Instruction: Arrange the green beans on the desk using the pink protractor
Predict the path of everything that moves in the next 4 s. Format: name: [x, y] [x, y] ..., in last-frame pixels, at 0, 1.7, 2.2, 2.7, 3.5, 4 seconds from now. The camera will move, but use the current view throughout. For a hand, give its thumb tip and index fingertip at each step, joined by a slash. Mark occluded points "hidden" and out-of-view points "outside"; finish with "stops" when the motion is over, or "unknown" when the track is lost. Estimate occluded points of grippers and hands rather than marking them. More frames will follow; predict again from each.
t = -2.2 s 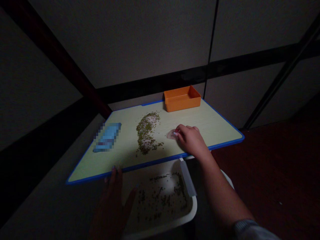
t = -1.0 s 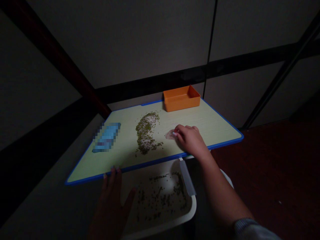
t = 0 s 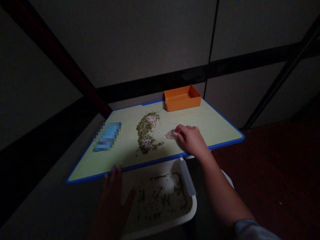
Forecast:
pink protractor: [171, 135] [179, 136] [175, 123] [163, 122] [165, 130] [173, 125]
right hand: [176, 134]/[175, 134] [186, 130]/[189, 134] [179, 122]/[182, 121] [165, 119]/[168, 121] [165, 125]/[171, 126] [175, 122]/[178, 124]

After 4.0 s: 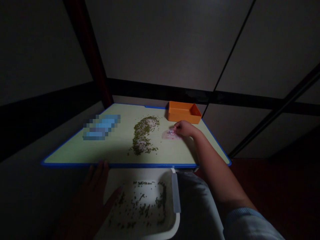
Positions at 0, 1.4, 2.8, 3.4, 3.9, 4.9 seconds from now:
pink protractor: [170, 135] [163, 145] [172, 156] [170, 156] [172, 152] [173, 154]
right hand: [174, 133]/[175, 135] [165, 141]/[169, 143] [172, 155]/[175, 155] [171, 156]/[175, 155] [172, 149]/[178, 150] [172, 151]/[178, 151]

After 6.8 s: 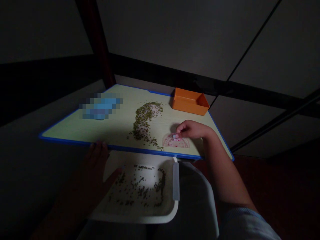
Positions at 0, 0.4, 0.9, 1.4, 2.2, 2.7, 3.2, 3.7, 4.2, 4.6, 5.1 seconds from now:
right hand: [175, 138]/[181, 140] [174, 142]/[181, 143] [174, 139]/[181, 141] [172, 140]/[179, 142] [171, 142]/[178, 144] [173, 139]/[180, 141] [172, 142]/[179, 144] [170, 142]/[178, 144] [173, 139]/[180, 142] stops

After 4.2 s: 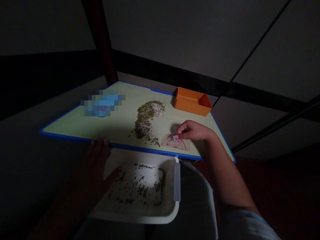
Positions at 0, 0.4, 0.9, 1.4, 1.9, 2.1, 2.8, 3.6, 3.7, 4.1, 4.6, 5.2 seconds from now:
pink protractor: [175, 141] [174, 142] [175, 143] [173, 140] [171, 141] [172, 142] [172, 144] [172, 145] [172, 144] [169, 145] [170, 141] [179, 136]
right hand: [175, 139]/[182, 142] [173, 139]/[181, 142] [174, 140]/[182, 142] [173, 137]/[181, 140] [171, 139]/[178, 141] [172, 140]/[179, 142] [172, 143]/[179, 144] [172, 143]/[179, 144] [172, 142]/[179, 144] [169, 143]/[178, 143] [170, 139]/[180, 140] [181, 132]/[185, 136]

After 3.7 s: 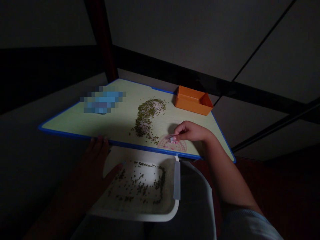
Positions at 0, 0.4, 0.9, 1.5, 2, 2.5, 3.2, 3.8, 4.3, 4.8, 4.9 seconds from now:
pink protractor: [173, 143] [170, 144] [171, 140] [180, 135] [180, 138] [179, 138] [177, 138] [175, 136] [177, 138] stops
right hand: [172, 141]/[180, 143] [169, 141]/[179, 142] [171, 137]/[180, 139] [181, 131]/[186, 135] [181, 135]/[185, 138] [181, 135]/[185, 137] [178, 134]/[184, 138] [177, 132]/[181, 136] [178, 135]/[184, 138] stops

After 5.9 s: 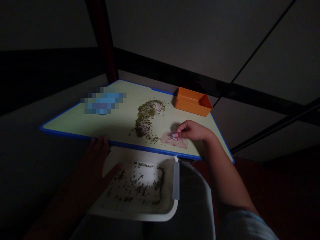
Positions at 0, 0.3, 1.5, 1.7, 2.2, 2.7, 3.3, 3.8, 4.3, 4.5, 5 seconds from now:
pink protractor: [174, 140] [174, 137] [173, 138] [171, 140] [173, 142] [172, 142] [171, 144] [170, 144] [173, 137] [173, 132] [170, 134]
right hand: [174, 137]/[181, 140] [174, 134]/[180, 138] [173, 136]/[180, 139] [172, 138]/[179, 140] [173, 140]/[181, 141] [171, 139]/[179, 141] [171, 142]/[179, 143] [170, 142]/[179, 143] [174, 134]/[178, 138] [177, 129]/[180, 133] [171, 130]/[177, 134]

